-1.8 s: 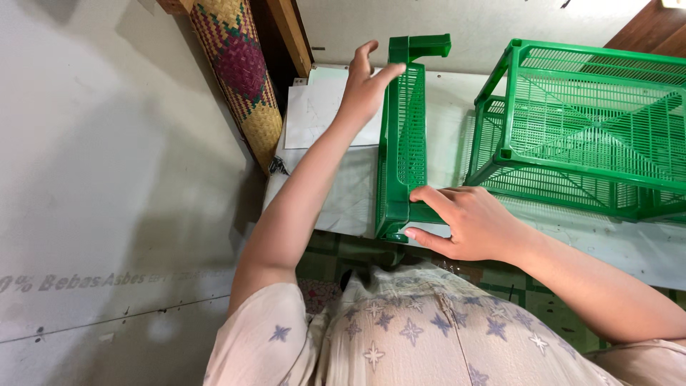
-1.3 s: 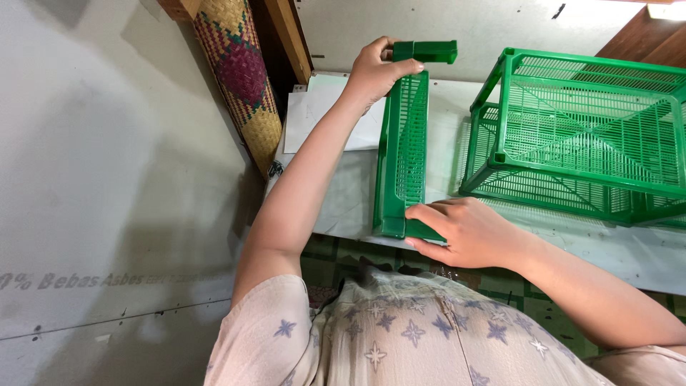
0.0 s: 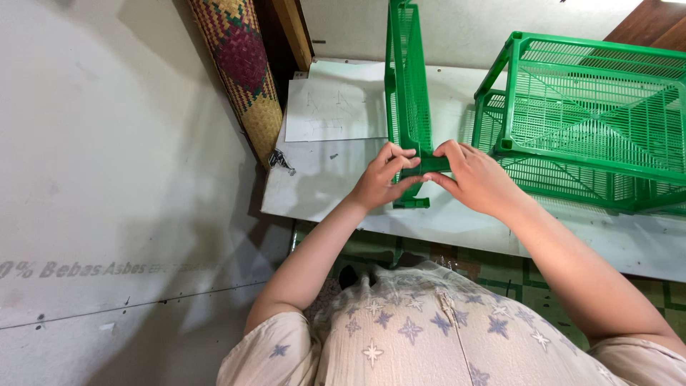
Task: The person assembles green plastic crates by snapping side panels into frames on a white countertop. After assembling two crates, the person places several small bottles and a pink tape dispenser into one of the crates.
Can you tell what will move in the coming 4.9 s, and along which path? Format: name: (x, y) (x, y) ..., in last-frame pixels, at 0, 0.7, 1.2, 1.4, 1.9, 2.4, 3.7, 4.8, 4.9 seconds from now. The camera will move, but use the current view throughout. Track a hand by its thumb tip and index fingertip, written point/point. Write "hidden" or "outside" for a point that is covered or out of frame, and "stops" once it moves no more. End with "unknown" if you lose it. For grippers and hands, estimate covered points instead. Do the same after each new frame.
small green plastic tray with short legs: (408, 96) (404, 116) (395, 113) (395, 113) (410, 111) (403, 109) (417, 87) (426, 103) (427, 101)
left hand: (420, 177)/(411, 166) (396, 175)/(382, 150) (386, 153)/(378, 128) (388, 153)/(381, 127) (392, 139)/(380, 124) (402, 109)/(401, 98) (401, 189)/(393, 176) (433, 119)/(415, 84) (437, 121)/(415, 82)
right hand: (428, 179)/(441, 154) (418, 206)/(433, 184) (407, 209)/(433, 194) (408, 209)/(434, 194) (403, 211)/(429, 197) (404, 234)/(423, 207) (437, 155)/(449, 132) (419, 200)/(450, 177) (419, 204)/(450, 177)

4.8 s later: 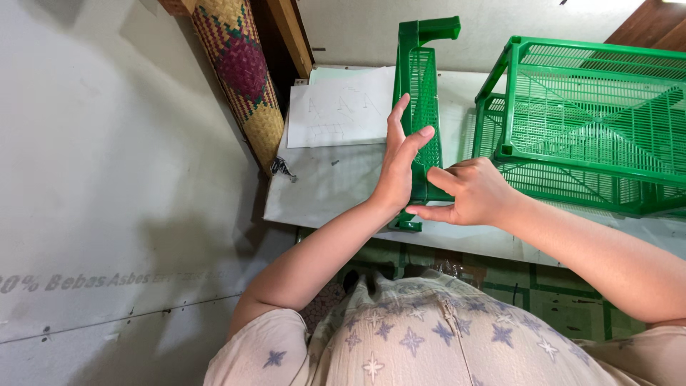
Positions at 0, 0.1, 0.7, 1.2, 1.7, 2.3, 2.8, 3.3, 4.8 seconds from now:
small green plastic tray with short legs: (418, 116) (419, 114) (416, 124) (430, 121) (413, 80) (401, 98) (400, 114) (397, 113) (386, 138)
left hand: (425, 133)/(406, 96) (429, 135)/(406, 94) (413, 71)/(414, 64) (434, 87)/(430, 55) (417, 148)/(407, 120) (405, 188)/(394, 169) (382, 171)/(374, 135) (403, 150)/(387, 121) (347, 139)/(309, 128)
right hand: (415, 214)/(446, 189) (416, 218)/(447, 190) (415, 251)/(435, 201) (451, 153)/(475, 110) (440, 121)/(456, 75) (423, 173)/(438, 152) (418, 197)/(430, 176) (416, 203)/(430, 190) (481, 142)/(489, 122)

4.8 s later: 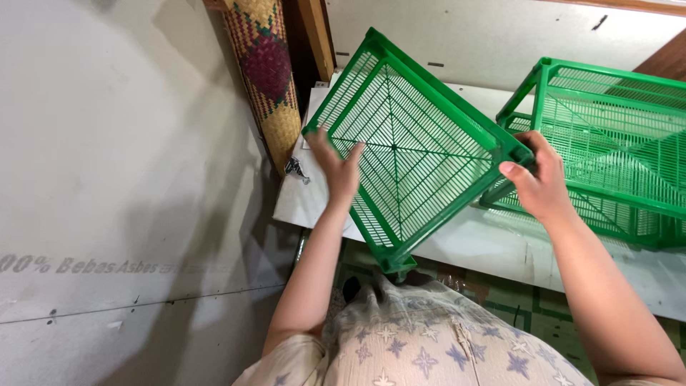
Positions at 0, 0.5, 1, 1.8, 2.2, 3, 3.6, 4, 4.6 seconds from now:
small green plastic tray with short legs: (402, 148) (385, 150) (350, 139) (364, 140) stops
two-tier green plastic rack: (611, 150) (611, 150) (611, 150) (611, 150) (611, 150) (602, 167) (592, 186) (636, 200) (636, 200)
left hand: (361, 143)/(323, 128) (326, 185)/(335, 182) (322, 185)/(323, 187) (344, 177)/(342, 174) (357, 171)/(328, 163) (500, 187)/(500, 172) (494, 214)/(493, 194) (579, 86)/(587, 26) outside
right hand: (501, 165)/(509, 146) (506, 134)/(495, 120) (456, 142)/(470, 113) (456, 185)/(467, 159) (493, 198)/(508, 171) (579, 214)/(574, 199) (563, 239)/(565, 218) (588, 206)/(617, 173) (649, 202)/outside

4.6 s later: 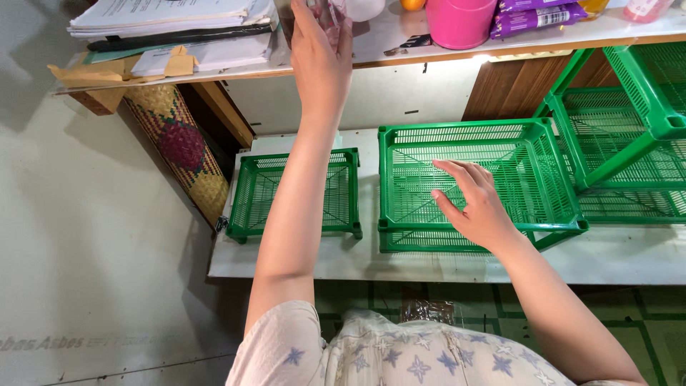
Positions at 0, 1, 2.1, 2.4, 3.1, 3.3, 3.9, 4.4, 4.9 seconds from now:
clear spray bottle with pink collar: (330, 21) (507, 160) (546, 173) stops
brown spray bottle with white cap: (286, 16) (286, 16) hidden hidden (305, 40) (308, 45) (477, 159) (514, 172) (519, 167)
left hand: (348, 18)/outside (516, 179)/(490, 153) (512, 174)/(498, 149) (425, 148)/(410, 125) (319, 27)/(295, 21) (325, 29)/(301, 27) (490, 186)/(458, 144) (526, 186)/(502, 165) (540, 178)/(507, 163)
right hand: (434, 194)/(436, 162) (535, 208)/(548, 189) (514, 214)/(521, 195) (480, 215)/(482, 191) (448, 207)/(450, 184) (454, 206)/(455, 184) (508, 201)/(519, 180) (546, 211)/(558, 193) (540, 216)/(551, 198)

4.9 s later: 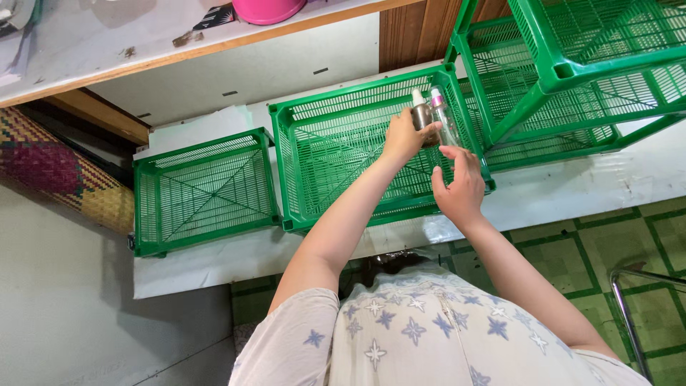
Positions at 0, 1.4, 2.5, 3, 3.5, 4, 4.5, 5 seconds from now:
brown spray bottle with white cap: (422, 116) (403, 117) stops
white lotion bottle with lavender cap: hidden outside (316, 139) (356, 135) (373, 135) (323, 149) stops
left hand: (442, 125)/(412, 113) outside (357, 186)/(369, 170) (375, 188)/(374, 155) (378, 185)/(373, 154) (369, 174)/(358, 143) (349, 167)/(333, 136) (346, 167)/(335, 140)
right hand: (437, 169)/(444, 149) (352, 174)/(351, 141) (385, 170)/(384, 140) (384, 159)/(387, 137) (399, 153)/(398, 139) (393, 112)/(395, 96) outside outside

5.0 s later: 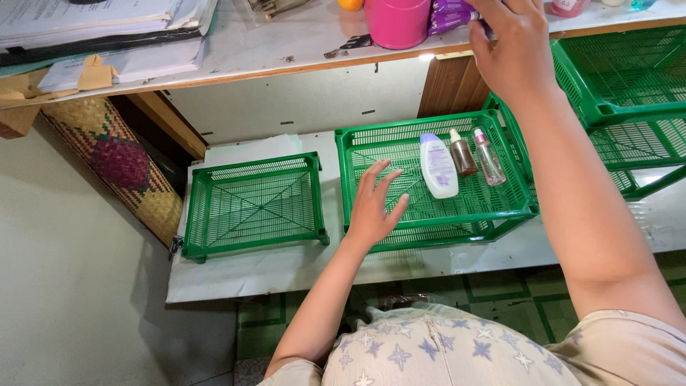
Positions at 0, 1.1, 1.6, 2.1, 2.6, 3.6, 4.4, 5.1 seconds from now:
purple sanitary pad pack: (454, 13) (415, 149) (396, 157) (402, 153) (408, 154) stops
clear bottle of yellow oil with white cap: (548, 16) (548, 16) (548, 16) (548, 16) (548, 16) outside (436, 119) (359, 155)
left hand: (406, 198)/(400, 171) (382, 178)/(371, 153) (398, 205)/(371, 169) (399, 203)/(372, 165) (449, 174)/(435, 130) (530, 2)/outside (420, 157)/(411, 117) (357, 166)/(346, 153)
right hand: (485, 29)/(472, 2) (437, 170)/(435, 169) (408, 174)/(404, 170) (415, 176)/(410, 163) (490, 112)/(506, 94) outside (420, 139)/(436, 107) (363, 169)/(370, 153)

